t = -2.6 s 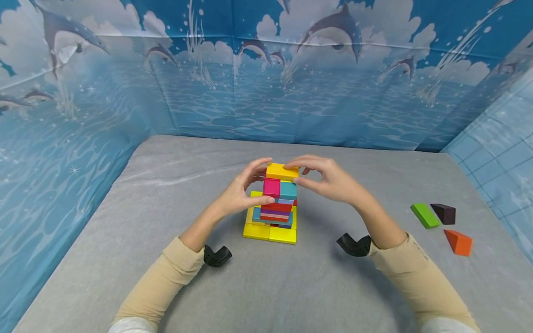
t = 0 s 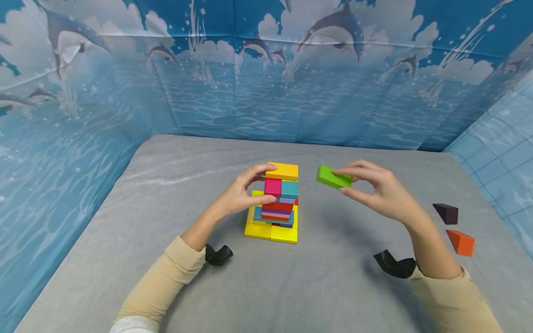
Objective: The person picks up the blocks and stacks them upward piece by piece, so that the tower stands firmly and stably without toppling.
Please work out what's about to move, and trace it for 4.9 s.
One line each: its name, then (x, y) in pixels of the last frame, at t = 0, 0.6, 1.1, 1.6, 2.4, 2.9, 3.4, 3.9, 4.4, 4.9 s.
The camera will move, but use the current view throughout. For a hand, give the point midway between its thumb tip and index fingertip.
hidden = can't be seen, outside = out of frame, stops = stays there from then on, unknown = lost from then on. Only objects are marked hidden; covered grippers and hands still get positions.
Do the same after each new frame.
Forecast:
green rectangular block: (334, 178) (287, 183) (282, 184) stops
dark purple triangular block: (447, 214) (447, 214) (447, 214) (447, 214) (447, 214) (447, 214) (449, 215) (386, 170) (300, 165) (282, 166)
right hand: (348, 184) (299, 190) (294, 191) (297, 182) (377, 169) (445, 202) (452, 212) (397, 172) (313, 165) (293, 165)

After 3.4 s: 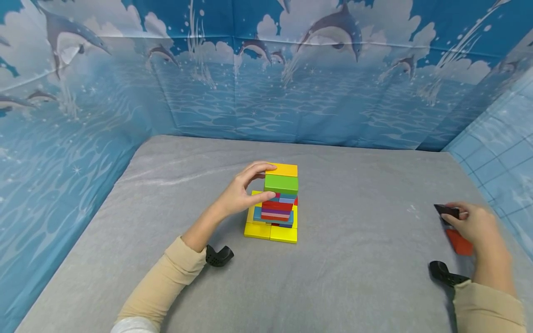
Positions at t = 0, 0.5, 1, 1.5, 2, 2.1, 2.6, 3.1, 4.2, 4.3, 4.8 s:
dark purple triangular block: (448, 214) (385, 168) (299, 164) (282, 165) stops
orange triangular block: (459, 242) (459, 242) (459, 242) (459, 242) (459, 242) (459, 242) (459, 242) (460, 242) (409, 199) (391, 189) (312, 177)
right hand: (451, 211) (396, 172) (312, 165) (292, 165) (302, 160) (318, 158) (432, 192) (467, 235) (420, 202) (403, 192) (328, 183)

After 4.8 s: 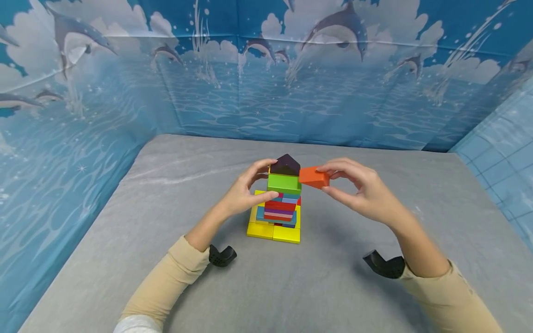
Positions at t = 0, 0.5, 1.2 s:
orange triangular block: (315, 177) (289, 182) (285, 178)
right hand: (332, 183) (304, 185) (298, 181)

